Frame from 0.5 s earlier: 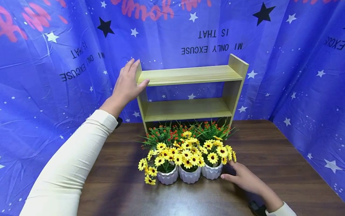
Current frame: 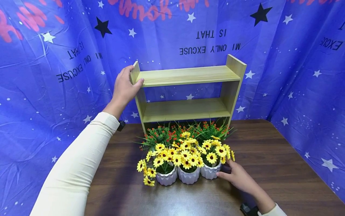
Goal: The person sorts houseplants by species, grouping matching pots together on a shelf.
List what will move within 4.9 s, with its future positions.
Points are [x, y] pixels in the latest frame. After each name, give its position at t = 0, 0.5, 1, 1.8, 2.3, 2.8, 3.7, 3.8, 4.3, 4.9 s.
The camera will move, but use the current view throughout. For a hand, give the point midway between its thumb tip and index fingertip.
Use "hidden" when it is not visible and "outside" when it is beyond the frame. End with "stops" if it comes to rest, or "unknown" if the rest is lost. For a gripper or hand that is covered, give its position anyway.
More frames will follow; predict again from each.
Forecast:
yellow daisies in white ribbed pot: [212, 161] [211, 159] [211, 158] [218, 150] [231, 109] [234, 77] [226, 60] [226, 60] [222, 57] [220, 55]
right hand: [222, 166] [215, 161] [211, 162] [219, 153] [231, 113] [235, 83] [229, 66] [228, 66] [224, 64] [216, 63]

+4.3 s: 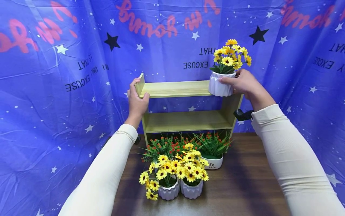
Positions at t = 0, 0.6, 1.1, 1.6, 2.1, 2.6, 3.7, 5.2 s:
right hand: [226, 77] [219, 76] [219, 74] [217, 74] [216, 73] [217, 74] [235, 107] [208, 176]

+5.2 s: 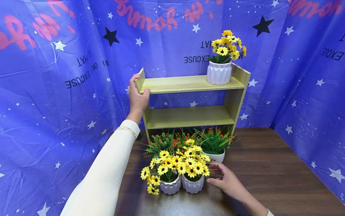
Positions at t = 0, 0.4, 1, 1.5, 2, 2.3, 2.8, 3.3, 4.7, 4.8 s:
yellow daisies in white ribbed pot: [193, 170] [193, 170] [192, 169] [191, 168] [191, 169] [193, 167] [198, 158] [200, 145] [199, 70] [197, 68]
right hand: [209, 172] [201, 179] [197, 175] [193, 175] [194, 175] [196, 175] [202, 166] [205, 153] [205, 81] [202, 78]

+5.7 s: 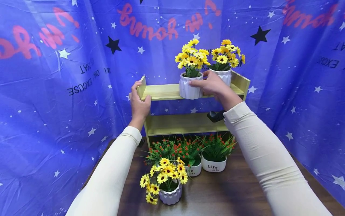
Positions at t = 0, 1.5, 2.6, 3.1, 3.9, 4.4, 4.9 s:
right hand: [197, 79] [193, 76] [207, 101] [212, 137] [196, 172] [183, 191] [176, 193]

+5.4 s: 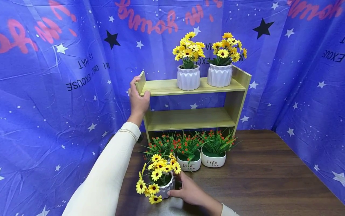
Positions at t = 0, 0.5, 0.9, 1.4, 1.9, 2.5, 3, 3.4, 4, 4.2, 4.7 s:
yellow daisies in white ribbed pot: [161, 179] [159, 179] [159, 179] [158, 181] [158, 181] [159, 178] [164, 168] [170, 158] [178, 128] [178, 117] [175, 96]
right hand: [169, 180] [165, 181] [164, 181] [161, 184] [163, 183] [165, 179] [169, 171] [175, 163] [186, 132] [186, 121] [184, 98]

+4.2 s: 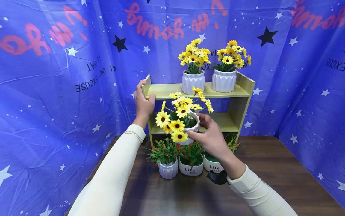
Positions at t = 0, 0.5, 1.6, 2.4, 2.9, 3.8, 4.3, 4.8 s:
yellow daisies in white ribbed pot: [183, 120] [181, 100] [175, 83] [169, 78] [164, 76] [163, 74] stops
right hand: [191, 124] [189, 102] [182, 84] [176, 81] [169, 82] [171, 79] [225, 116] [244, 153]

